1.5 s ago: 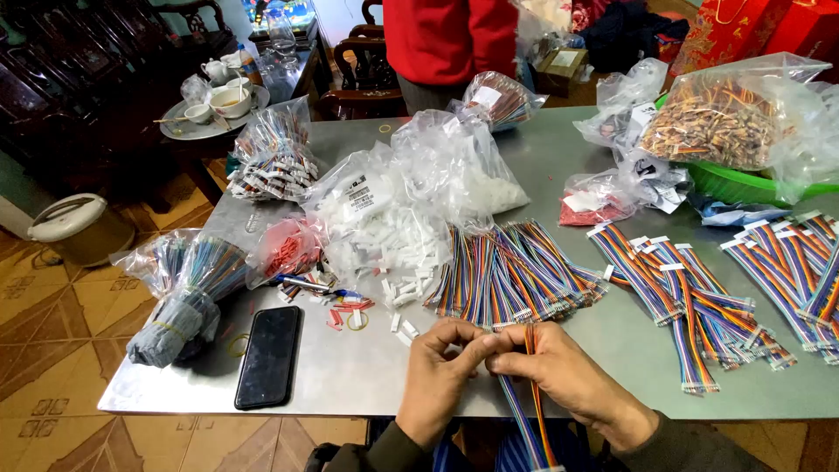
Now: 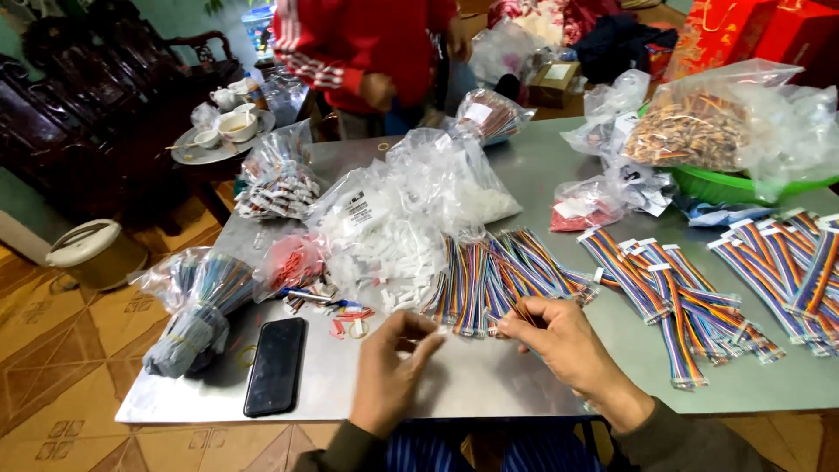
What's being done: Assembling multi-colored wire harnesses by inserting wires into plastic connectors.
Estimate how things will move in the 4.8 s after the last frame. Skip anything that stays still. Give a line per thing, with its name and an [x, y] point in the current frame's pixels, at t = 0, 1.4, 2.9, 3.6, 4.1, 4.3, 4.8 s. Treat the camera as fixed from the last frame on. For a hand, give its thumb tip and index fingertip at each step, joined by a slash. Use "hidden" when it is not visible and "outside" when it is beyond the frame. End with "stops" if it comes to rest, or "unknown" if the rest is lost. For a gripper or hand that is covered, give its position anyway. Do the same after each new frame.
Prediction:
rainbow ribbon cable: [522, 315] [503, 336] [504, 338] [499, 335] [498, 333] [501, 334] [495, 338]
left hand: [444, 336]/[436, 336] [469, 326]/[475, 318] [477, 340]/[477, 326] stops
right hand: [499, 320]/[508, 338] [491, 341]/[496, 355] [492, 342]/[505, 359] [494, 335]/[501, 355] [489, 336]/[502, 358] [490, 344]/[508, 358] [487, 344]/[490, 356]

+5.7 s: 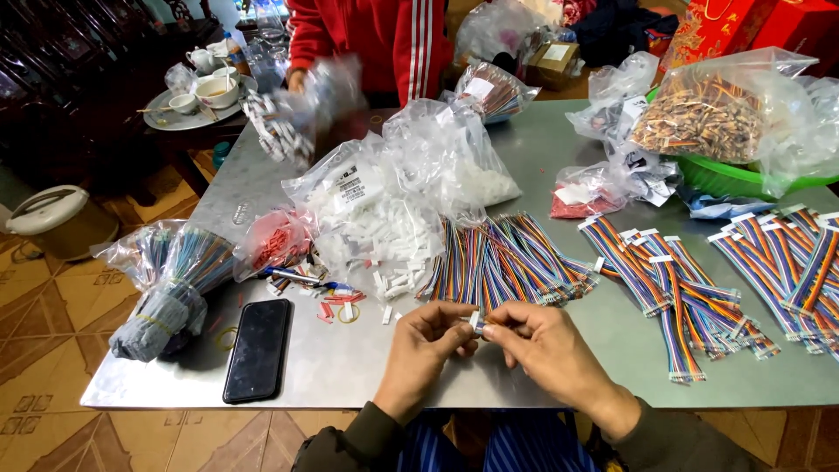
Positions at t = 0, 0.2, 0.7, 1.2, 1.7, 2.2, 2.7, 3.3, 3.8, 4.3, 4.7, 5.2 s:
rainbow ribbon cable: [490, 326] [496, 328] [489, 323] [487, 326] [511, 367] [519, 374] [495, 333] [493, 338] [484, 333] [533, 331] [488, 301] [517, 324]
white plastic connector: [475, 320] [475, 320] [472, 314] [471, 317] [472, 319] [474, 318] [479, 320] [473, 316] [475, 321] [539, 264] [480, 228] [520, 253]
left hand: [473, 326]/[477, 313] [473, 327]/[476, 312] [471, 316]/[474, 336] [470, 321]/[470, 339] [463, 317]/[462, 343] [469, 316]/[466, 339] [472, 318]/[468, 343] [469, 314]/[468, 339] [467, 317]/[463, 342] [537, 380]/[527, 397] [501, 341]/[479, 362] [527, 380]/[498, 383]
right hand: [485, 330]/[484, 340] [483, 336]/[491, 350] [483, 331]/[483, 346] [478, 332]/[488, 352] [480, 329]/[488, 349] [483, 326]/[482, 334] [486, 333]/[489, 342] [477, 345]/[484, 349] [479, 341]/[486, 361] [538, 287]/[526, 291] [487, 334]/[492, 338] [526, 292]/[524, 291]

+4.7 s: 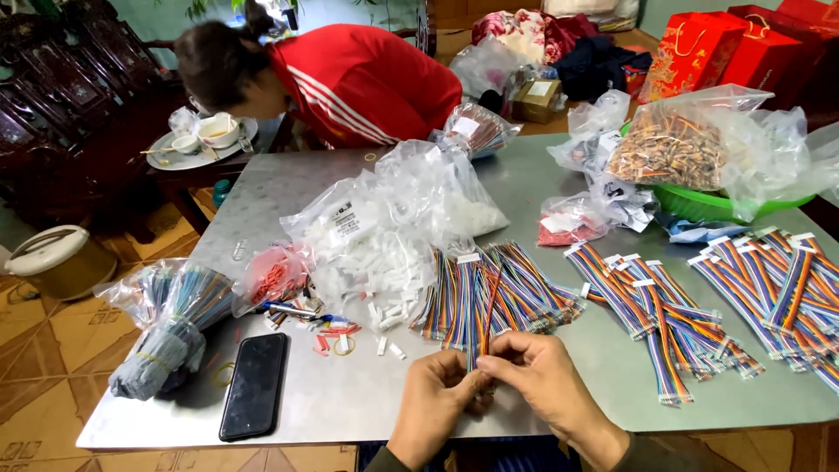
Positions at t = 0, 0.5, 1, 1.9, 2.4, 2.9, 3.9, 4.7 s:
rainbow ribbon cable: [478, 328] [508, 350] [502, 420] [524, 397] [520, 419] [525, 417] [531, 420] [519, 414]
white plastic connector: [468, 258] [507, 281] [493, 308] [467, 358] [465, 354] [468, 354] stops
left hand: [493, 368]/[472, 389] [520, 406]/[492, 410] [480, 357]/[475, 347] [465, 355]/[477, 348] [462, 349]/[468, 341] [465, 351]/[471, 342] [474, 359]/[476, 349] [470, 358]/[470, 347]
right hand: [479, 361]/[483, 364] [515, 318]/[512, 317] [475, 366]/[485, 378] [490, 347]/[492, 357] [484, 361]/[488, 369] [487, 355]/[489, 368] [492, 358]/[499, 375] [479, 360]/[483, 373]

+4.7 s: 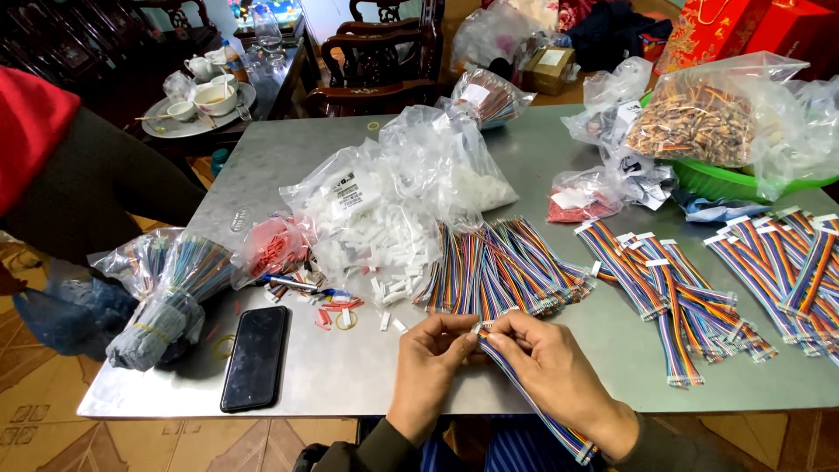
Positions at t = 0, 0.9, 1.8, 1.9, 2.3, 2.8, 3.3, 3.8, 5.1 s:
rainbow ribbon cable: [531, 396] [511, 366] [619, 263] [646, 287] stops
white plastic connector: [477, 328] [476, 329] [593, 246] stops
rainbow ribbon cable: hidden hidden hidden hidden [521, 286] [480, 319] [488, 322] [495, 325] [498, 323]
left hand: [477, 336]/[476, 324] [476, 336]/[475, 324] [477, 326]/[478, 317] [476, 329]/[479, 330] [486, 326]/[492, 320] [475, 350]/[467, 339] [485, 362]/[480, 374] [482, 356]/[475, 367] [489, 364]/[483, 372]
right hand: [487, 338]/[490, 351] [488, 338]/[483, 344] [591, 265]/[597, 252] [552, 274]/[560, 278] [536, 287]/[545, 299] [498, 320]/[489, 311] [481, 360]/[490, 369] [487, 349]/[483, 351] [484, 352]/[482, 360]

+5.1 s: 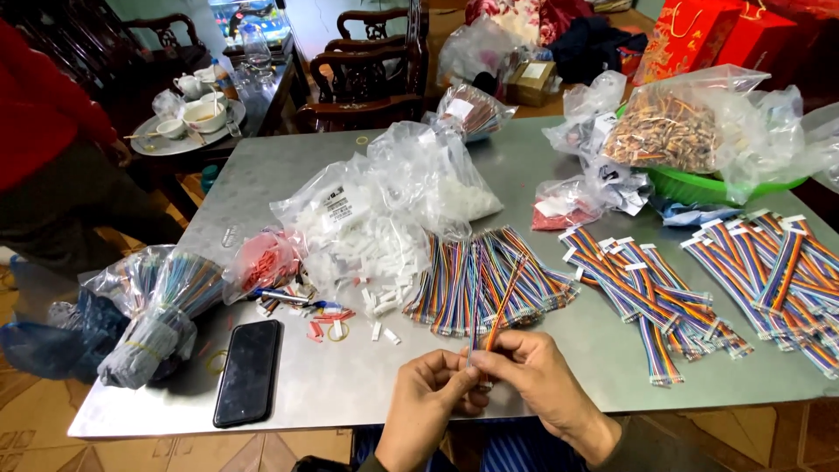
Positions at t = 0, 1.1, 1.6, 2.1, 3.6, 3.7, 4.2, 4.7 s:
rainbow ribbon cable: [485, 328] [528, 352] [494, 411] [486, 360] [495, 339] stops
white plastic connector: [391, 336] [391, 336] [391, 336] [391, 336] [457, 334] stops
left hand: [478, 368]/[473, 377] [518, 406]/[509, 414] [470, 355]/[463, 364] [452, 345]/[449, 373] [452, 331]/[459, 320] stops
right hand: [472, 356]/[470, 365] [517, 305]/[523, 303] [463, 374]/[467, 381] [461, 367]/[461, 375] [478, 347]/[483, 362] [479, 347]/[482, 362] [476, 350]/[489, 365] [475, 351]/[488, 366]

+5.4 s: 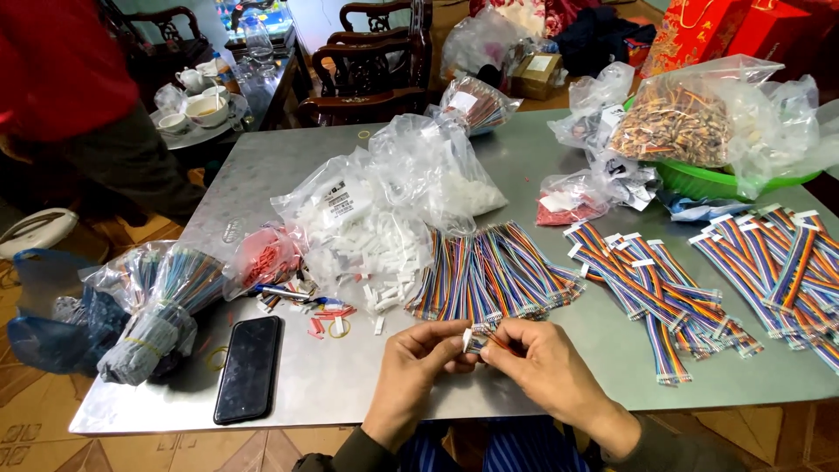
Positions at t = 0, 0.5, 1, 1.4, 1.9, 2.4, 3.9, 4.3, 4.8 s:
right hand: [483, 349]/[502, 368] [480, 348]/[487, 360] [478, 349]/[487, 361] [479, 349]/[496, 366] [480, 347]/[497, 366] [482, 345]/[497, 361] [482, 347]/[488, 365] stops

